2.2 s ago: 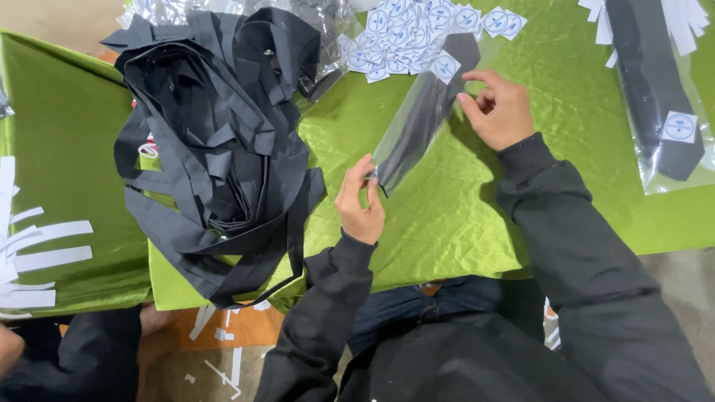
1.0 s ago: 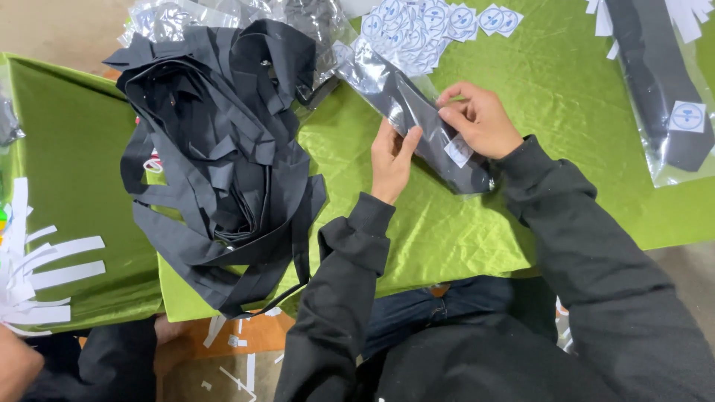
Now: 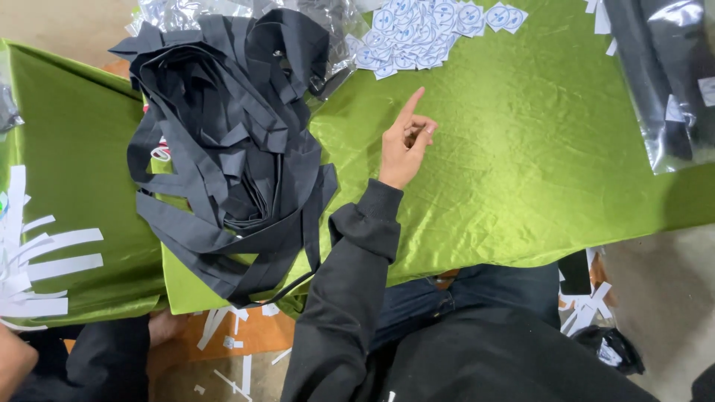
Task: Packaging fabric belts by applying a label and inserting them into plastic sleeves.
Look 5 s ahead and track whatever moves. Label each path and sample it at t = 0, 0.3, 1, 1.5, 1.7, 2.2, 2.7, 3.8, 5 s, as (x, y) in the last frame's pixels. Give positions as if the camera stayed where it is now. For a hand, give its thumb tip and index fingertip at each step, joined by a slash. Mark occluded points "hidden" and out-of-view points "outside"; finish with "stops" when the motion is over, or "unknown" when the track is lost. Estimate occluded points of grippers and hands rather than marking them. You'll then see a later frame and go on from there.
black tie in labeled plastic sleeve: (591, 70) (638, 59) (619, 63) stops
black fabric tie: hidden hidden hidden hidden hidden (157, 139) (117, 81) (430, 132) (358, 126)
left hand: (429, 126)/(420, 90) (431, 130)/(433, 105) (428, 126)/(432, 109) (424, 130)/(429, 117) (378, 119)/(382, 107) (186, 118)/(169, 117) (99, 110)/(104, 100) (343, 131)/(322, 115) (392, 91)/(393, 81)

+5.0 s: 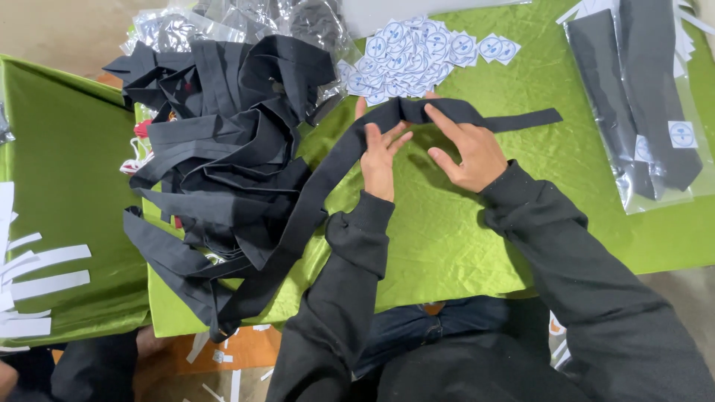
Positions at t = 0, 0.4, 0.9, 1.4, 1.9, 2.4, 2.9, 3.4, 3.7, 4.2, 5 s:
black fabric tie: (341, 156) (334, 161) (352, 176) (332, 166) (316, 155) (318, 148) (332, 149) (352, 168) (378, 145) (385, 149) (414, 126)
left hand: (375, 123)/(377, 112) (353, 144)/(363, 143) (382, 149)/(382, 148) (334, 157)/(337, 149) (311, 150)/(299, 140) (288, 142)/(307, 138) (304, 139)/(318, 130) (387, 148)/(381, 143) (366, 141)/(367, 138) (374, 139)/(371, 139) (325, 143)/(334, 134)
right hand: (434, 152)/(430, 110) (488, 89)/(505, 55) (452, 123)/(462, 80) (484, 102)/(505, 71) (443, 131)/(447, 97) (467, 115)/(480, 103) (529, 69)/(531, 67) (441, 146)/(422, 113) (487, 97)/(494, 63) (430, 146)/(424, 113) (488, 98)/(493, 74)

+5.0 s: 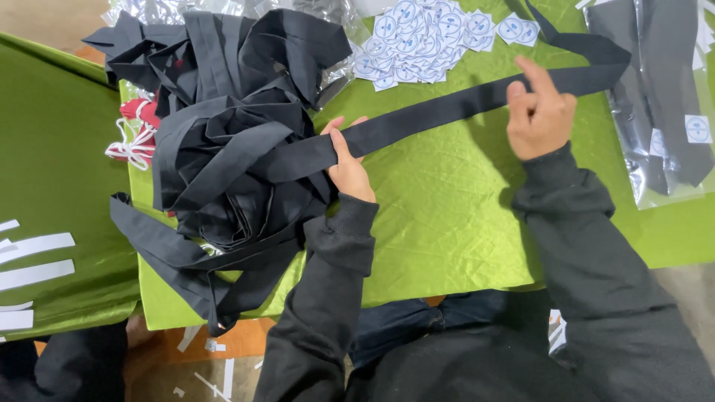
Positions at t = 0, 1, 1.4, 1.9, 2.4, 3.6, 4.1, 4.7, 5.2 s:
black fabric tie: (430, 115) (438, 119) (419, 119) (390, 144) (442, 109) (431, 112) (422, 127) (431, 125) (443, 122)
left hand: (333, 131)/(342, 121) (346, 137)/(358, 129) (274, 147)/(291, 135) (366, 140)/(379, 121) (283, 133)/(294, 128) (214, 155)/(222, 133) (209, 165)/(223, 139) (206, 176)/(212, 153) (205, 174)/(211, 148)
right hand: (512, 87)/(517, 63) (392, 170)/(386, 128) (469, 115)/(477, 73) (409, 161)/(405, 117) (527, 92)/(512, 73) (607, 93)/(596, 43) (485, 120)/(497, 67) (506, 94)/(522, 63) (390, 162)/(378, 132)

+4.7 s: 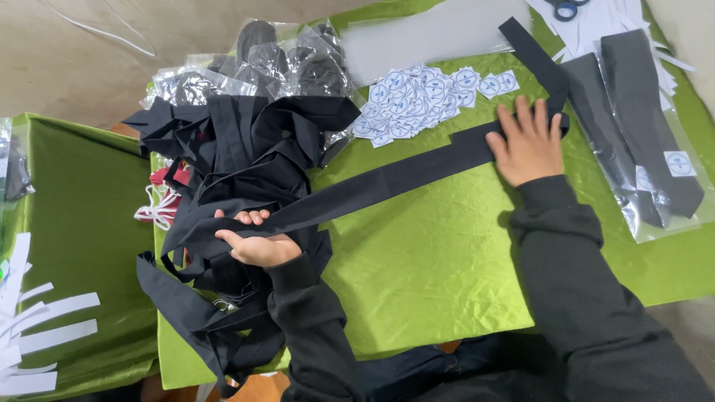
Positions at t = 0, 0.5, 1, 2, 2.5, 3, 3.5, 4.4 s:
black fabric tie: (419, 171) (430, 167) (416, 175) (465, 184) (445, 165) (417, 158) (420, 168) (427, 173)
left hand: (217, 230)/(223, 208) (215, 228)/(222, 204) (223, 219)/(239, 189) (314, 187)/(355, 168) (395, 212)/(410, 194) (321, 188)/(317, 170) (340, 206)/(318, 178) (340, 185)/(327, 156)
right hand: (485, 139)/(497, 110) (384, 206)/(371, 180) (467, 136)/(470, 114) (389, 220)/(377, 195) (476, 118)/(482, 133) (574, 104)/(535, 127) (497, 117)/(516, 92) (557, 100)/(574, 83)

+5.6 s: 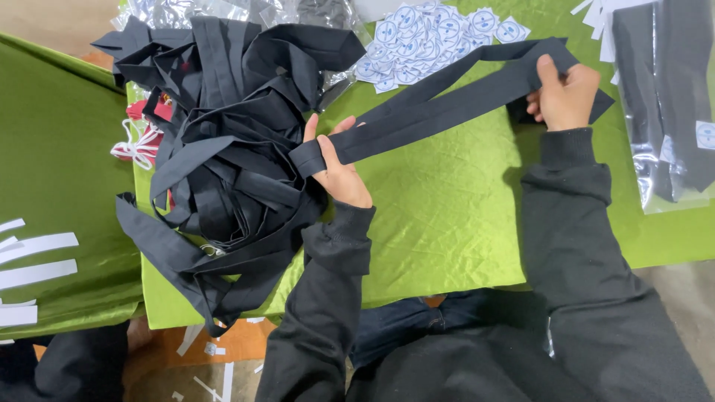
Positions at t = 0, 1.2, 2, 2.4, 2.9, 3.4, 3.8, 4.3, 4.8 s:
black fabric tie: (430, 117) (449, 109) (446, 122) (467, 118) (418, 135) (417, 135) (441, 127) (413, 144) (415, 133)
left hand: (322, 138)/(311, 117) (335, 138)/(343, 130) (325, 139)/(336, 127) (279, 154)/(300, 149) (309, 144)/(329, 116) (312, 135)/(325, 123) (352, 137)/(363, 104) (427, 157)/(396, 113) (417, 152)/(425, 148)
right hand: (544, 58)/(546, 94) (390, 168)/(390, 123) (511, 102)/(501, 54) (404, 146)/(403, 110) (418, 132)/(424, 91) (444, 136)/(422, 115) (369, 194)/(361, 138) (409, 135)/(413, 109) (425, 138)/(429, 85)

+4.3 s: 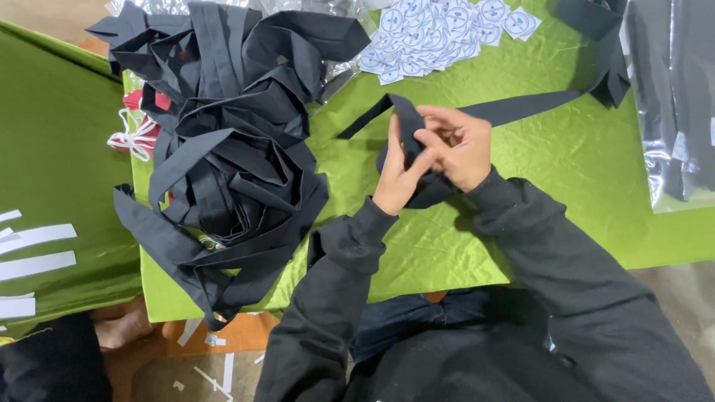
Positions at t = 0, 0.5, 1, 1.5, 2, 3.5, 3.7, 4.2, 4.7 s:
black fabric tie: (419, 140) (422, 128) (437, 123) (458, 127) (447, 161) (373, 190) (363, 191) (389, 186) (401, 190)
left hand: (433, 154)/(402, 107) (422, 149)/(430, 144) (432, 158)/(439, 160) (373, 149)/(394, 128) (354, 212)/(354, 200) (212, 255)/(188, 240) (204, 263)/(174, 250) (262, 247)/(248, 224) (275, 206)/(285, 186)
right hand: (415, 130)/(420, 103) (432, 134)/(437, 78) (432, 149)/(412, 130) (557, 67)/(574, 50) (562, 73)/(579, 30) (609, 78)/(597, 45) (568, 70)/(568, 65) (414, 183)/(409, 162) (444, 181)/(432, 172)

